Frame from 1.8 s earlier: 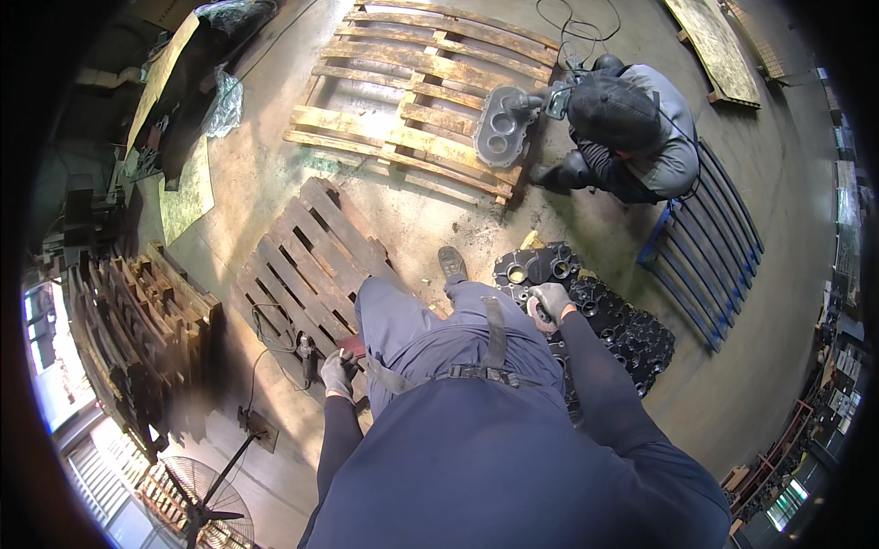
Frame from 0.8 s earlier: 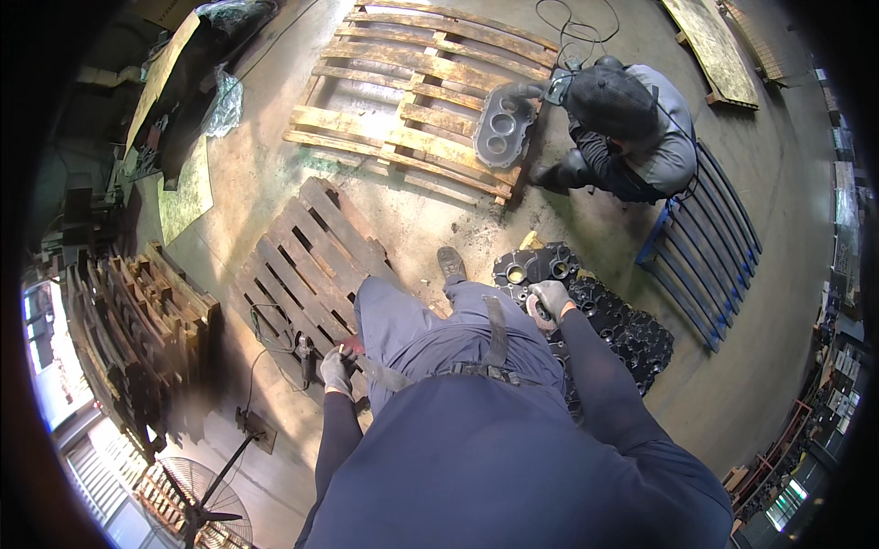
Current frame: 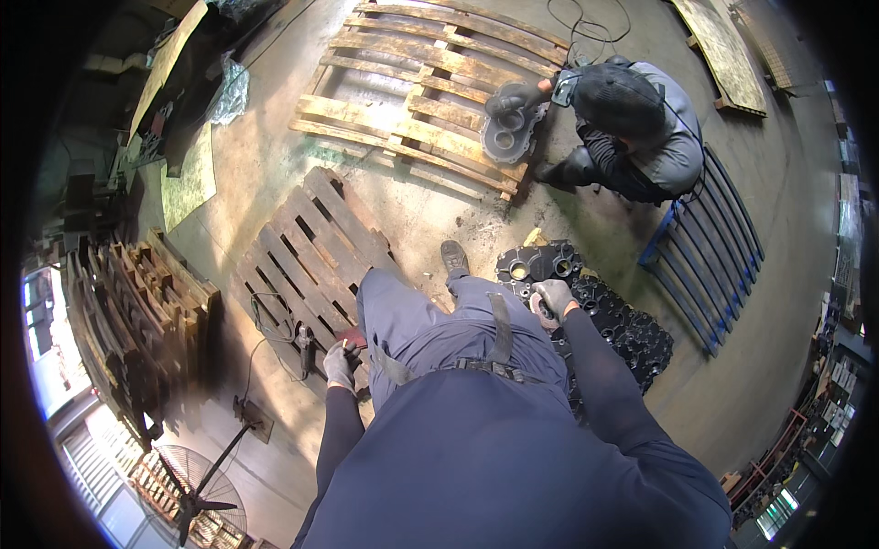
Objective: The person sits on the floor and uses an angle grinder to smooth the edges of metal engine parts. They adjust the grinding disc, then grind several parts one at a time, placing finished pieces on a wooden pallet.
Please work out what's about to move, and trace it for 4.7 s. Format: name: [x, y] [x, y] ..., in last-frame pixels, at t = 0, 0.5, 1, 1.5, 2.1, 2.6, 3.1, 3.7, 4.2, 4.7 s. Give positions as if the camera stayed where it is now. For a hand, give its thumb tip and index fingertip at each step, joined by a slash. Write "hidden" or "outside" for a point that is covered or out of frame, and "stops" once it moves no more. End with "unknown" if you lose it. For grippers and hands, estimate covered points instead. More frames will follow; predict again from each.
round abrasive disc: [544, 312] [544, 313] [542, 308] [544, 310] [544, 309] [547, 311] [544, 307] [543, 299] [541, 299] [537, 284]
right hand: [536, 290]/[533, 290] [535, 290]/[533, 289] [530, 283]/[532, 285] [535, 287]/[531, 288] [537, 290]/[535, 289] [540, 291]/[535, 286] [533, 280]/[533, 285] [533, 278]/[532, 278] [529, 278]/[531, 279] [525, 250]/[523, 268]

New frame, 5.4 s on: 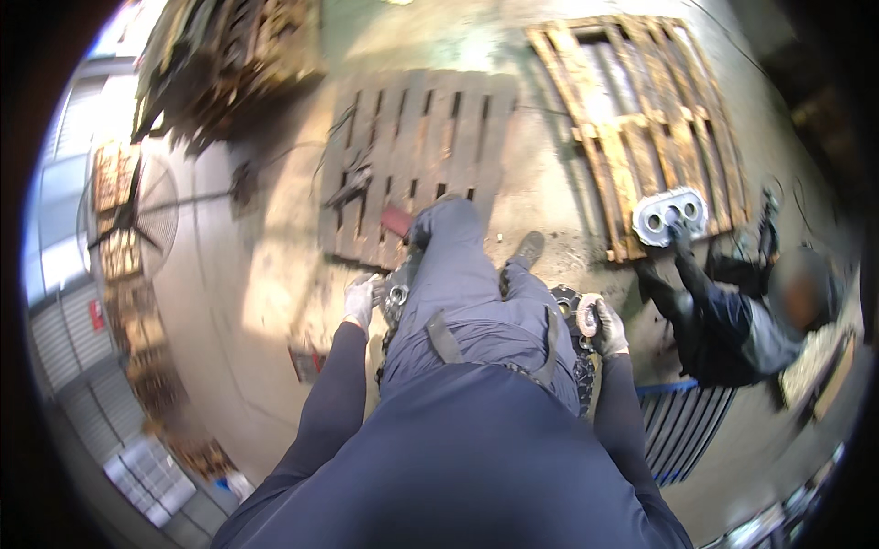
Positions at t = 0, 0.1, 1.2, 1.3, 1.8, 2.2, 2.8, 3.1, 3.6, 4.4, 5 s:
round abrasive disc: [588, 316] [583, 314] [514, 252] [505, 246] [463, 236] [522, 266] [531, 253] [542, 260] [541, 255] [549, 264] [558, 279]
left hand: [372, 279]/[374, 273] [370, 291]/[371, 286] [312, 315]/[319, 314] [306, 302]/[313, 301] [294, 293]/[300, 289] [332, 325]/[338, 325] [329, 312]/[332, 304] [330, 304]/[335, 302] [326, 296]/[330, 291] [327, 289]/[331, 285] [331, 282]/[337, 276]
right hand: [598, 301]/[589, 299] [594, 300]/[585, 298] [516, 238]/[523, 235] [508, 233]/[515, 230] [465, 226]/[474, 221] [526, 256]/[535, 250] [536, 240]/[542, 233] [549, 248]/[553, 242] [546, 243]/[553, 237] [558, 253]/[563, 246] [570, 270]/[573, 267]

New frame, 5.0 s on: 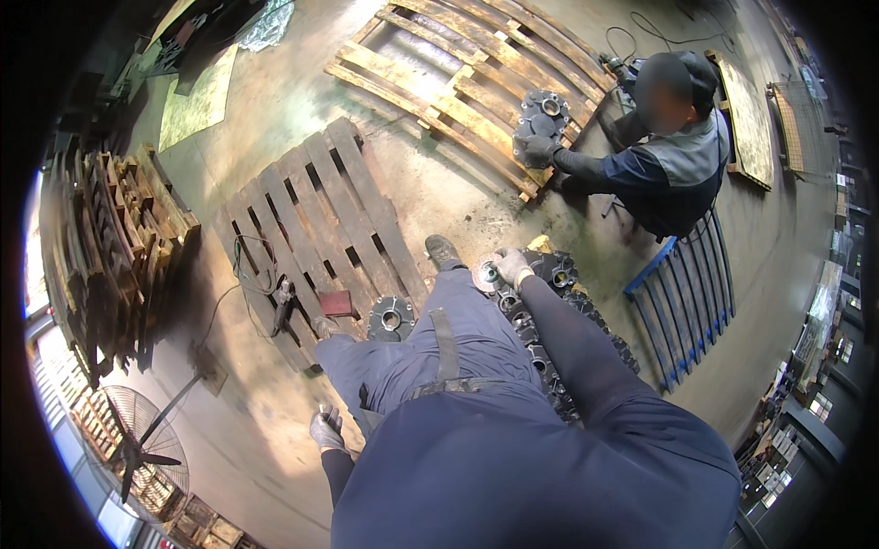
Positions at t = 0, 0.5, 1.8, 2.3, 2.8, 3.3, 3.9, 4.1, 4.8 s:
round abrasive disc: [489, 274] [510, 262] [589, 197] [557, 238] [490, 229] [480, 208] [482, 192] [489, 190] [463, 235]
left hand: [318, 412]/[320, 403] [314, 395]/[317, 389] [434, 32]/[436, 33] [413, 64]/[416, 67] [483, 8]/[485, 13] [480, 35]/[480, 38] [481, 19]/[480, 22] [480, 27]/[481, 31] [508, 46]/[503, 52]
right hand: [492, 260]/[494, 255] [516, 251]/[516, 244] [597, 196]/[596, 193] [565, 238]/[567, 235] [503, 227]/[498, 224] [494, 219]/[493, 214] [499, 201]/[493, 196] [504, 192]/[497, 195] [471, 235]/[469, 233]

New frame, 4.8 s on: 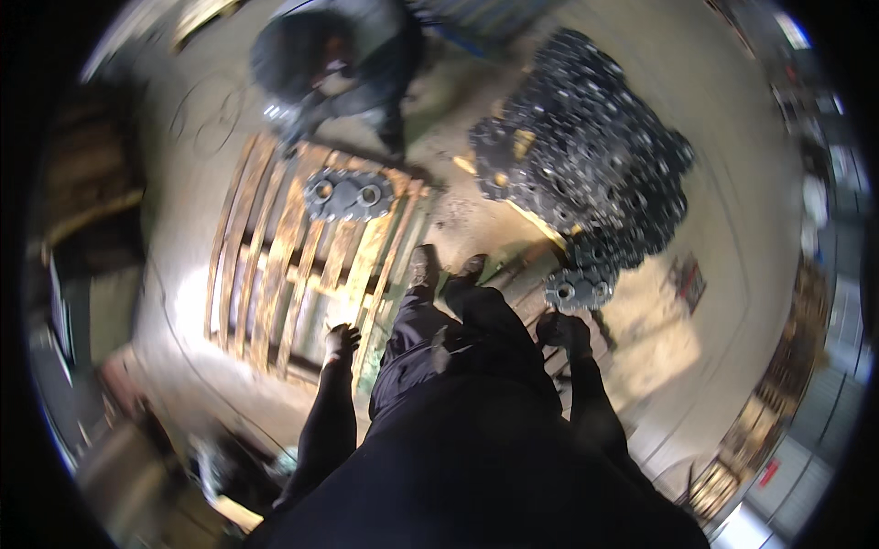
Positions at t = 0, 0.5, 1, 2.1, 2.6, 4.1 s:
round abrasive disc: [551, 329] [572, 341] [612, 357] [714, 403] [738, 368] [707, 317]
left hand: [344, 322]/[350, 322] [557, 221]/[548, 214] [733, 264]/[728, 263] [795, 422]/[796, 427] [803, 368]/[804, 370] [683, 404]/[678, 401]
right hand: [550, 324]/[547, 321] [573, 337]/[574, 337] [620, 355]/[610, 358] [716, 404]/[713, 404] [739, 366]/[739, 365] [705, 317]/[703, 313]

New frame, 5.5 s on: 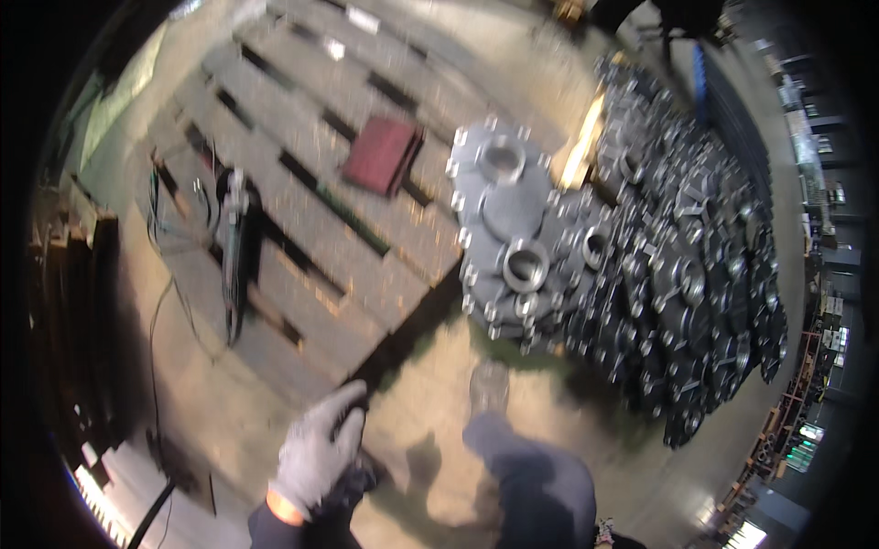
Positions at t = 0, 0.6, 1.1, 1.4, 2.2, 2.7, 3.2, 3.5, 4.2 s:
round abrasive disc: hidden hidden [434, 509] [420, 483] [359, 329] [382, 330] stops
black corded angle grinder: [236, 247] [236, 247] [236, 247] [236, 282] [275, 212] [323, 233] [322, 287] [336, 283] [319, 257]
left hand: [358, 416]/[356, 387] [309, 496]/[300, 464] outside/[259, 541] [225, 548]/[216, 524] [234, 306]/[207, 277] [243, 460]/[212, 422] outside outside outside/[255, 514]
right hand: [506, 469]/[509, 459] [467, 423]/[472, 410] [463, 476]/[467, 460] [492, 485]/[497, 469] [358, 335]/[359, 316] [329, 391]/[337, 363] outside outside outside/[274, 520]

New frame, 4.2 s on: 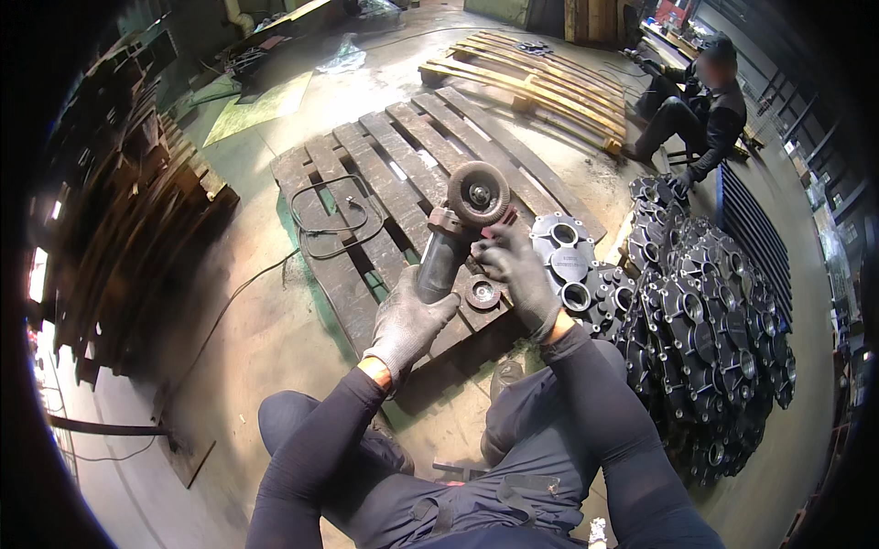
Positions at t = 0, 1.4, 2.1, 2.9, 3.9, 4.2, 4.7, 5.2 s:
black corded angle grinder: [442, 258] [434, 300] [454, 282] [425, 303] [436, 320] [441, 318] [441, 321] [444, 327]
left hand: [457, 298]/[428, 277] [450, 292]/[412, 239] [456, 257]/[431, 219] [435, 277]/[414, 239] [442, 277]/[431, 246] [439, 275]/[435, 251] [441, 284]/[429, 253] [433, 276]/[427, 250]
right hand: [486, 246]/[485, 230] [427, 260]/[459, 202] [442, 248]/[486, 179] [439, 259]/[453, 194] [429, 238]/[443, 214] [425, 243]/[437, 220] [421, 255]/[428, 224] [418, 249]/[427, 213]

